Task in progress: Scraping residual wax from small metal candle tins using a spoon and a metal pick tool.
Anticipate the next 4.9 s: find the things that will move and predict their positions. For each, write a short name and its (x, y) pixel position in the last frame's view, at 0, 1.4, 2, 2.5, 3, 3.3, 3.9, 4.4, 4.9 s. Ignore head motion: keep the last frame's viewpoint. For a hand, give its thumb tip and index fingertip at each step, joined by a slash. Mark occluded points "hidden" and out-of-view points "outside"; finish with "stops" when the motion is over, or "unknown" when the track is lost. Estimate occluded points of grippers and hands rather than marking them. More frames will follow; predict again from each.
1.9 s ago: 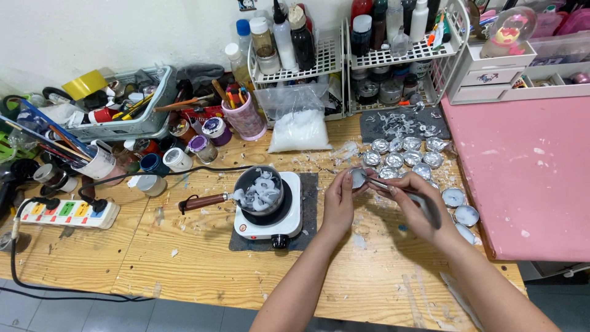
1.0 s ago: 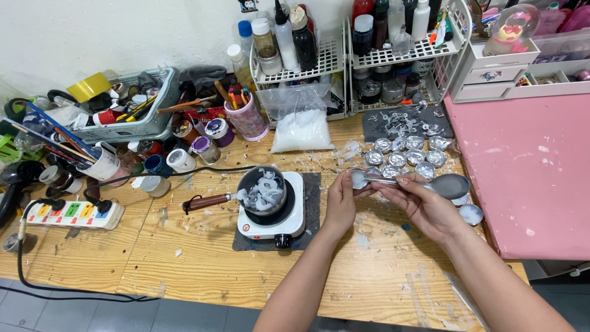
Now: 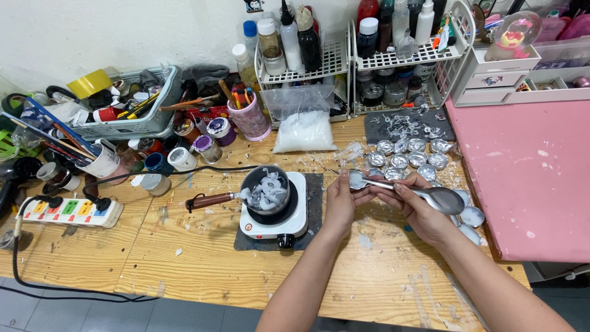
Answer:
metal spoon: (419, 193) (422, 188) (421, 187) (441, 185) (423, 204) (424, 198) (437, 209) (433, 204) (426, 200)
small metal candle tin: (357, 180) (361, 181) (363, 182) (355, 173) (362, 181) (379, 186) (390, 202) (387, 194) (384, 189)
left hand: (342, 168)/(366, 176) (347, 169)/(373, 173) (349, 171)/(372, 174) (335, 166)/(360, 163) (346, 171)/(366, 173) (361, 180)/(375, 174) (377, 205)/(385, 195) (382, 199)/(381, 189) (382, 191)/(376, 189)
right hand: (400, 184)/(401, 188) (405, 182)/(407, 184) (405, 182)/(405, 183) (421, 176)/(421, 173) (403, 190)/(394, 182) (391, 205)/(413, 195) (398, 218)/(425, 206) (398, 208)/(421, 202) (395, 196)/(416, 197)

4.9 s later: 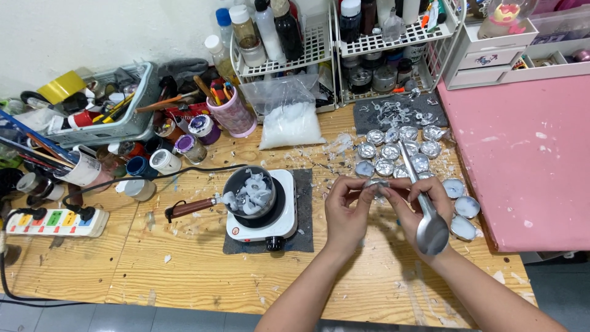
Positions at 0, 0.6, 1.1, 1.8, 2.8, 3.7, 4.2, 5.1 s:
metal spoon: (421, 196) (421, 189) (418, 188) (434, 186) (393, 209) (427, 189) (416, 198) (411, 218)
small metal candle tin: (376, 186) (376, 189) (376, 188) (369, 186) (350, 176) (352, 186) (345, 190) (348, 184)
left hand: (374, 189)/(369, 187) (369, 187)/(372, 181) (370, 192)/(371, 181) (362, 184)/(372, 176) (348, 182)/(352, 166) (350, 181)/(364, 177) (339, 175)/(356, 186) (334, 174)/(358, 179)
right hand: (389, 193)/(411, 193) (392, 192)/(409, 189) (386, 194)/(402, 187) (434, 169)/(414, 169) (377, 199)/(372, 191) (398, 180)/(394, 185) (393, 190)/(387, 191) (386, 202)/(379, 194)

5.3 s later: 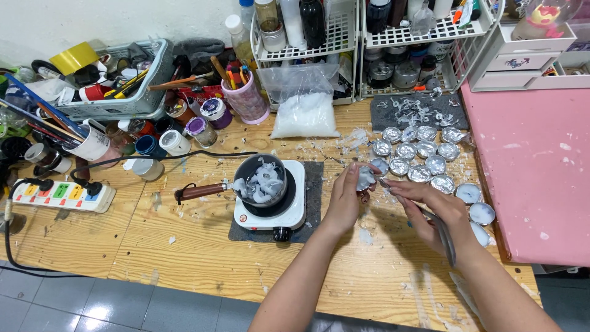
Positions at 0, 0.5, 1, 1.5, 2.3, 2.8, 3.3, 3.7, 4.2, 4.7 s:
metal spoon: (428, 215) (424, 219) (438, 198) (439, 197) (428, 201) (439, 185) (386, 208) (379, 211) stops
small metal candle tin: (365, 177) (367, 179) (369, 187) (364, 185) (364, 182) (353, 173) (355, 177) (360, 177) (364, 176) (368, 175)
left hand: (351, 164)/(377, 174) (354, 167)/(376, 175) (357, 173)/(380, 180) (354, 167)/(376, 183) (355, 166)/(377, 175) (341, 164)/(366, 167) (339, 167)/(372, 167) (343, 167)/(382, 165) (342, 159)/(361, 159) (354, 164)/(376, 160)
right hand: (402, 200)/(396, 190) (399, 205)/(393, 193) (408, 191)/(403, 190) (415, 187)/(407, 186) (405, 196)/(402, 194) (423, 174)/(415, 169) (403, 208)/(388, 187) (371, 200)/(376, 188) (273, 171)/(267, 162) (373, 184)/(374, 167)

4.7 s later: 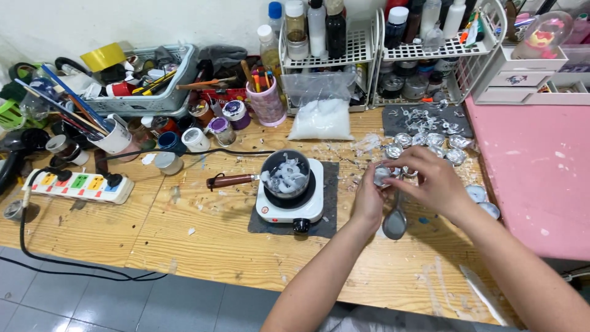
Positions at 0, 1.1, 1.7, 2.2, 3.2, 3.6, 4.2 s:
small metal candle tin: (383, 175) (379, 178) (376, 174) (374, 171) (390, 177) (439, 151) (472, 163)
pale wax disc: (382, 173) (395, 165) (290, 165) hidden hidden hidden hidden
left hand: (368, 166)/(389, 163) (362, 167)/(388, 169) (375, 170)/(380, 166) (374, 167)/(378, 161) (384, 180)/(385, 178) (392, 178)/(392, 175) (391, 181)/(389, 178)
right hand: (389, 183)/(390, 167) (399, 170)/(401, 158) (291, 163)/(291, 150) (403, 150)/(404, 143) (394, 179)/(396, 173) (448, 151)/(447, 147) (481, 160)/(484, 156)

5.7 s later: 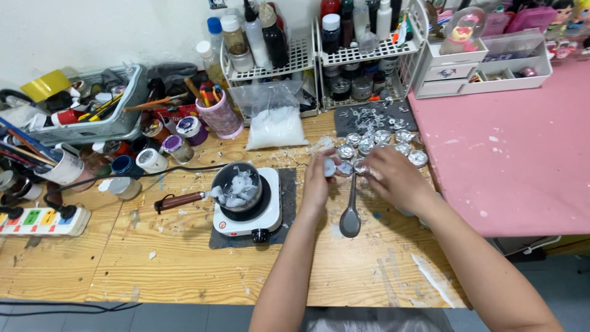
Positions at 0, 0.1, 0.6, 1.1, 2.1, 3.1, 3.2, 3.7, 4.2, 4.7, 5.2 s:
metal spoon: (351, 205) (354, 207) (372, 188) (384, 176) (358, 196) (388, 167) (389, 166) (366, 196) (383, 183) (370, 193) (388, 166)
small metal candle tin: (329, 167) (330, 168) (332, 162) (336, 163) (333, 162) (330, 166) (329, 166) (330, 164) (337, 157) (336, 157) (337, 163)
left hand: (320, 155)/(338, 154) (317, 156)/(338, 154) (316, 157)/(330, 145) (319, 159)/(336, 148) (322, 159)/(334, 148) (312, 159)/(333, 155) (312, 159)/(333, 155) (315, 160)/(334, 154) (325, 156)/(335, 145) (328, 163)/(330, 151) (330, 166)/(335, 156)
right hand: (368, 182)/(363, 165) (362, 205)/(350, 188) (372, 191)/(371, 182) (373, 173)/(368, 166) (354, 191)/(350, 177) (374, 161)/(374, 164) (375, 159)/(375, 163) (354, 194)/(351, 183) (369, 174)/(373, 173) (357, 180)/(361, 180) (374, 162)/(376, 164)

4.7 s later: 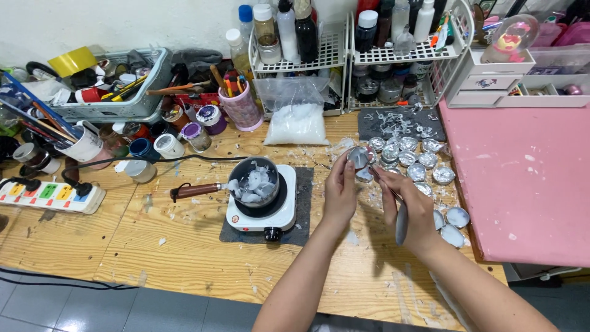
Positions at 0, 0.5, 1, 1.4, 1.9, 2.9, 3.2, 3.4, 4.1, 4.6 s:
metal spoon: (395, 199) (415, 172) (412, 178) (416, 174) (418, 174) (409, 177) (410, 184) (398, 183) (405, 152) (404, 174)
small metal candle tin: (358, 158) (359, 164) (354, 172) (355, 171) (356, 169) (373, 178) (380, 185) (370, 178) (365, 167) (377, 174)
left hand: (352, 164)/(354, 151) (353, 167)/(358, 157) (341, 162)/(357, 168) (342, 160)/(358, 165) (342, 158)/(357, 170) (365, 165)/(377, 179) (373, 171)/(384, 183) (361, 165)/(376, 172) (356, 164)/(368, 170) (374, 171)/(376, 168)
right hand: (383, 184)/(387, 184) (401, 166)/(402, 169) (394, 172)/(395, 177) (401, 167)/(400, 172) (402, 167)/(400, 173) (414, 173)/(401, 162) (388, 185)/(385, 173) (373, 179)/(370, 165) (384, 147)/(382, 140) (388, 182)/(385, 169)

